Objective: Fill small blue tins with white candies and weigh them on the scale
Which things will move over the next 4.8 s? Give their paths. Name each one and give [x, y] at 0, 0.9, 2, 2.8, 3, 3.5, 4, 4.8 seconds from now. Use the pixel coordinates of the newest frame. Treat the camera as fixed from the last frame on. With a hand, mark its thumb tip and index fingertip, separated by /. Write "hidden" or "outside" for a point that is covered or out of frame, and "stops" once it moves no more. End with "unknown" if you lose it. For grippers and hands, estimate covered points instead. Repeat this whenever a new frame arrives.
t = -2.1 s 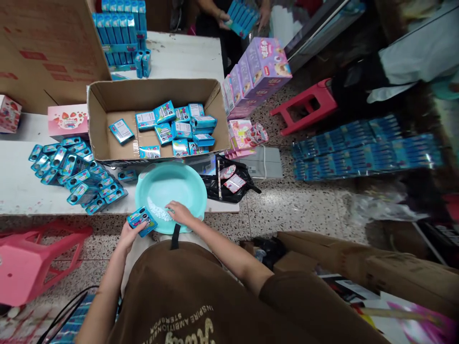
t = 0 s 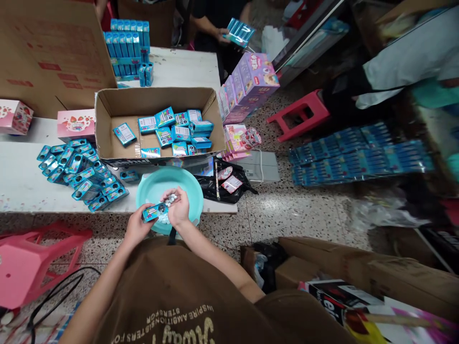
small blue tin: [153, 212] [161, 211] [164, 208] [160, 213] [116, 215] [91, 200] [88, 191] [88, 191]
left hand: [158, 219]/[155, 206] [166, 217]/[162, 203] [164, 211]/[164, 198] [162, 217]/[158, 206] [126, 214]/[117, 210] [98, 201]/[81, 203] [138, 211]/[132, 207] [150, 211]/[147, 212]
right hand: [178, 186]/[170, 195] [187, 187]/[173, 200] [191, 179]/[178, 192] [185, 194]/[177, 189] [191, 190]/[182, 192] [182, 199]/[179, 203] [171, 209]/[168, 208] [166, 220]/[162, 219]

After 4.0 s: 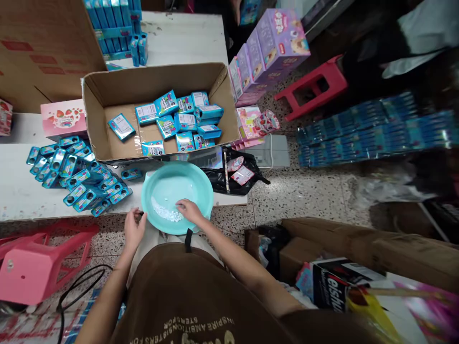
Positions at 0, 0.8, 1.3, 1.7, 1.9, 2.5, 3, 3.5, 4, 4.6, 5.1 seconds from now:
turquoise plastic basin: [177, 198] [187, 198] [191, 200] stops
left hand: [145, 215]/[137, 210] [157, 214]/[153, 214] stops
right hand: [178, 208]/[175, 207] [173, 219]/[170, 219] [159, 203]/[157, 202] [172, 217]/[170, 219] [175, 211]/[172, 210] [175, 212]/[173, 211] [168, 212]/[168, 213] [171, 210]/[169, 210] [169, 211]/[168, 211] [173, 210]/[170, 210] [174, 209]/[172, 208]

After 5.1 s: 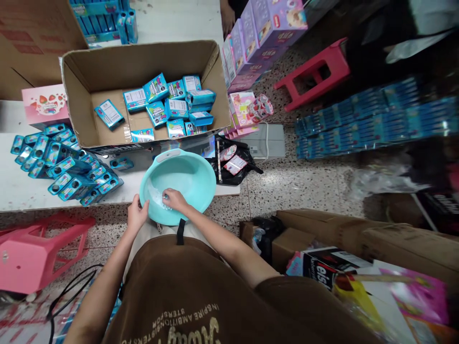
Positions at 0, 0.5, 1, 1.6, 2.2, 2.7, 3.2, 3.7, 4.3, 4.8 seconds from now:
handful of white candies: hidden hidden hidden hidden hidden hidden hidden [175, 199] [185, 190] [191, 188]
left hand: [148, 201]/[145, 202] [149, 201]/[145, 202] [149, 201]/[145, 203] [150, 202]/[146, 202] [150, 201]/[145, 203] [149, 200]/[145, 201] [149, 199]/[146, 199] [147, 194]/[143, 194] [114, 134]/[110, 129] [119, 116]/[119, 111]
right hand: [165, 199]/[162, 198] [172, 203]/[171, 204] [165, 207]/[164, 203] [169, 210]/[167, 209] [175, 209]/[172, 206] [171, 209]/[168, 203] [168, 211]/[170, 208] [168, 195]/[179, 201] [182, 175]/[183, 185] [191, 175]/[192, 184]

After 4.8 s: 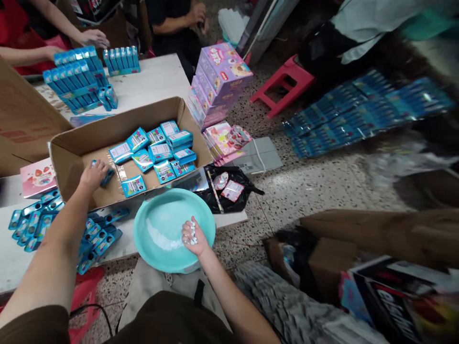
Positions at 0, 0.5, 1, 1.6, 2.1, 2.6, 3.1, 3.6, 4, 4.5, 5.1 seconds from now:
small blue tin: [103, 174] [145, 233] [173, 258] [172, 260] [171, 259] [172, 259] [171, 256] [171, 256] [174, 259] [171, 265] [119, 273]
handful of white candies: [193, 233] [193, 230] [186, 236] [181, 245] [178, 248] [178, 248] [177, 248] hidden hidden hidden hidden
left hand: [110, 175]/[109, 171] [151, 243]/[136, 220] [173, 269]/[168, 245] [176, 271]/[167, 245] [177, 270]/[168, 242] [179, 268]/[168, 241] [180, 264]/[169, 239] [182, 261]/[167, 236] [185, 266]/[172, 239] [183, 265]/[167, 241] [136, 268]/[108, 265]
right hand: [191, 217]/[193, 228] [190, 216]/[192, 221] [185, 220]/[185, 228] [183, 224]/[183, 235] [182, 224]/[181, 240] [182, 223]/[180, 240] [181, 224]/[177, 242] [182, 228]/[174, 243] [185, 223]/[177, 240] [181, 244]/[169, 261] [192, 241]/[191, 238]

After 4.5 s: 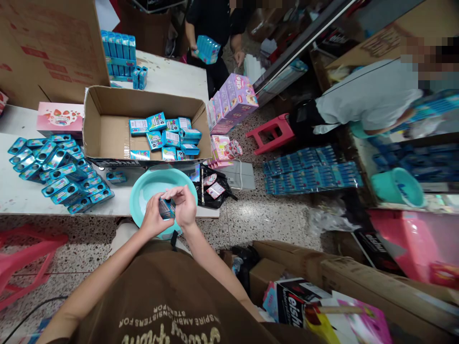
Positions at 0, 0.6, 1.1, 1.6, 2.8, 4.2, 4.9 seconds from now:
small blue tin: [166, 208] [115, 211] [117, 205] stops
left hand: [171, 217]/[166, 194] [125, 216]/[104, 205] [127, 210]/[108, 202] [139, 213]/[138, 214] [146, 212]/[142, 210] stops
right hand: [187, 185]/[174, 195] [175, 214]/[174, 212] [175, 218]/[174, 215] [168, 216]/[163, 215] [152, 219]/[150, 215] [154, 210]/[150, 209] [158, 213]/[157, 213]

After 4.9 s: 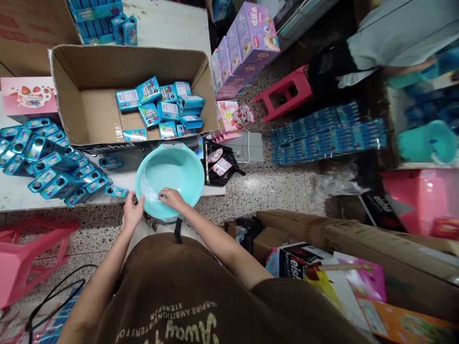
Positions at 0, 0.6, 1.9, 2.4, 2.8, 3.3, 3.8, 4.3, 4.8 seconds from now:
right hand: [160, 198]/[158, 198] [161, 195]/[158, 193] [161, 200]/[159, 199] [167, 200]/[168, 197] [152, 198]/[149, 198] [153, 199]/[150, 198] [153, 190]/[154, 189] [149, 181]/[149, 181] [179, 192]/[177, 194]

